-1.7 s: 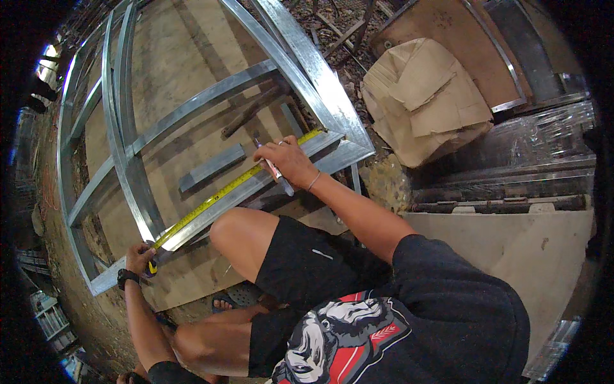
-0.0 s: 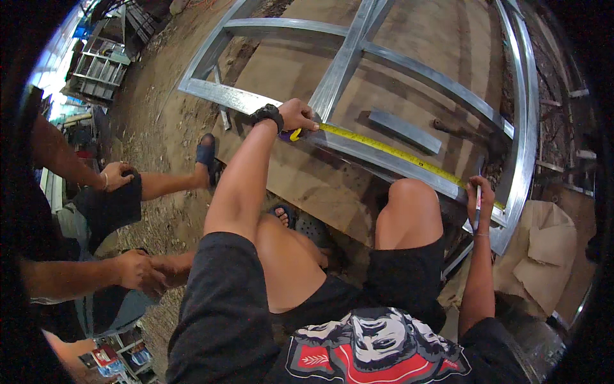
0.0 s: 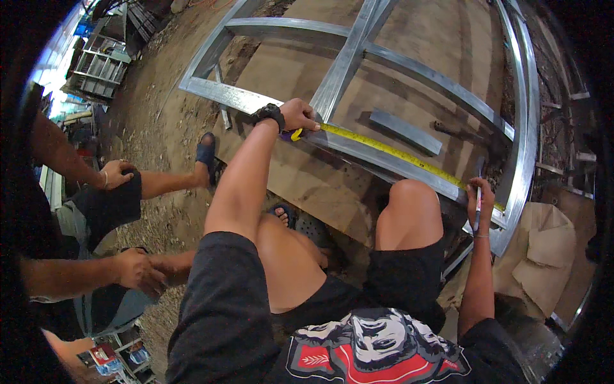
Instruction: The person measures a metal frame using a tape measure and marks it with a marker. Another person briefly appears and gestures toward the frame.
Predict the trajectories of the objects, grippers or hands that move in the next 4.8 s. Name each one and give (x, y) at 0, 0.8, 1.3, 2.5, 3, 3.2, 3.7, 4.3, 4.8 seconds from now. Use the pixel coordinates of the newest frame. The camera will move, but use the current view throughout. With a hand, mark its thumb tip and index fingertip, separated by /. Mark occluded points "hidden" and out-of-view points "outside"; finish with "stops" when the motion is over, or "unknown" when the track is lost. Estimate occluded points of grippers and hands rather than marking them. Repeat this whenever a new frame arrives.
purple and yellow tape measure: (293, 133) (294, 133) (302, 148) (328, 221) (326, 219) (312, 230) (303, 234) (321, 267) (300, 266)
white marker pen: (477, 205) (476, 201) (338, 134) (327, 108) (333, 106) (393, 123) (464, 195) (431, 252) (462, 246)
left hand: (315, 131)/(306, 126) (318, 126)/(309, 121) (313, 137)/(304, 132) (343, 195)/(334, 195) (348, 197)/(338, 194) (340, 199)/(327, 197) (332, 201)/(315, 185) (354, 237)/(350, 226) (339, 234)/(340, 225)
right hand: (469, 186)/(471, 181) (475, 177)/(477, 166) (329, 130)/(327, 117) (313, 111)/(320, 101) (324, 104)/(329, 96) (375, 103)/(381, 89) (463, 176)/(470, 168) (423, 232)/(431, 219) (460, 222)/(466, 215)

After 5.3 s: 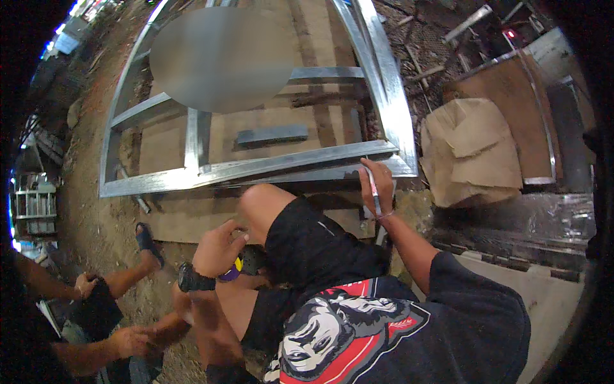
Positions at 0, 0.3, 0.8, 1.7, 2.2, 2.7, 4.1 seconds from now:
purple and yellow tape measure: (231, 270) (197, 273) (225, 280) (267, 288) (257, 291) (224, 224) (269, 247)
white marker pen: (373, 189) (366, 177) (356, 186) (198, 200) (362, 159) hidden (367, 130)
left hand: (246, 238)/(243, 228) (193, 233)/(192, 213) outside (300, 257)/(311, 236) (288, 266)/(301, 244) (216, 205)/(197, 180) (277, 228)/(282, 209)
right hand: (362, 171)/(364, 160) (357, 156)/(358, 145) (336, 166)/(333, 153) (196, 209)/(202, 181) (349, 155)/(360, 135) (383, 166)/(388, 147) (355, 114)/(355, 110)

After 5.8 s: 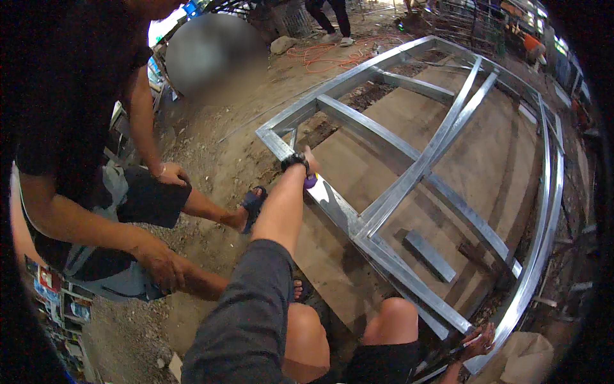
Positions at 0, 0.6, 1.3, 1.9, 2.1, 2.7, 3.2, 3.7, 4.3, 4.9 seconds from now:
purple and yellow tape measure: (310, 180) (350, 163) (384, 277) (371, 357) (371, 345) (371, 309) (370, 278) (356, 222) (355, 194) (371, 349)
white marker pen: (474, 340) (490, 358) (480, 346) (479, 346) (482, 347) (481, 347) (486, 353) (481, 356) (487, 362) (483, 348)
left hand: (339, 179)/(337, 171) (334, 147)/(345, 144) (413, 273)/(422, 258) (402, 352)/(425, 333) (405, 344)/(422, 331) (406, 346)/(417, 336) (393, 265)/(407, 248) (363, 209)/(365, 207) (370, 185)/(370, 182) (404, 347)/(417, 332)
right hand: (494, 338)/(502, 334) (501, 350)/(509, 345) (495, 339)/(503, 335) (494, 337)/(502, 333) (495, 338)/(503, 334) (494, 337)/(503, 334) (501, 341)/(510, 339) (499, 343)/(507, 341) (504, 350)/(514, 348) (499, 339)/(507, 336)

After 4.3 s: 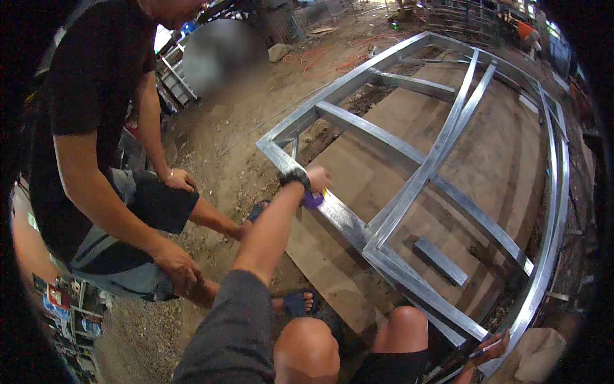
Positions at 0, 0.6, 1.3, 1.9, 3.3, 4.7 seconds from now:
purple and yellow tape measure: (314, 198) (363, 368) (363, 371) (364, 373) (351, 325) (361, 323)
white marker pen: (485, 349) (478, 338) (477, 337) (474, 338) (477, 340) (477, 335)
left hand: (330, 186)/(329, 183) (398, 362)/(409, 343) (402, 356)/(401, 351) (388, 365)/(392, 354) (379, 314)/(384, 276) (386, 315)/(392, 281)
right hand: (500, 335)/(510, 331) (492, 326)/(501, 322) stops

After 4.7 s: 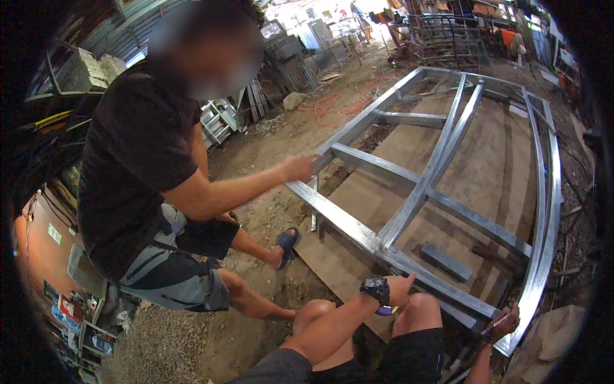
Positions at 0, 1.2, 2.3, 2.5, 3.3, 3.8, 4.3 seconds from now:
purple and yellow tape measure: (387, 309) (386, 317) (358, 327) (352, 330) hidden hidden (380, 342)
white marker pen: (497, 323) (497, 327) (458, 363) (429, 351) (412, 334) (401, 321) (418, 275)
black smartphone: hidden hidden (425, 320) (425, 320) (407, 314) (397, 310) (404, 270)
left hand: (407, 299)/(411, 272) (409, 304)/(411, 290) (389, 309)/(398, 281) (381, 314)/(388, 287) (420, 334)/(431, 306) (440, 316)/(440, 315) (411, 319)/(412, 331)
right hand: (509, 309)/(517, 303) (509, 310)/(517, 305) (450, 347)/(455, 334) (433, 354)/(436, 340) (392, 340)/(399, 331) (393, 334)/(410, 317) (400, 287)/(422, 270)

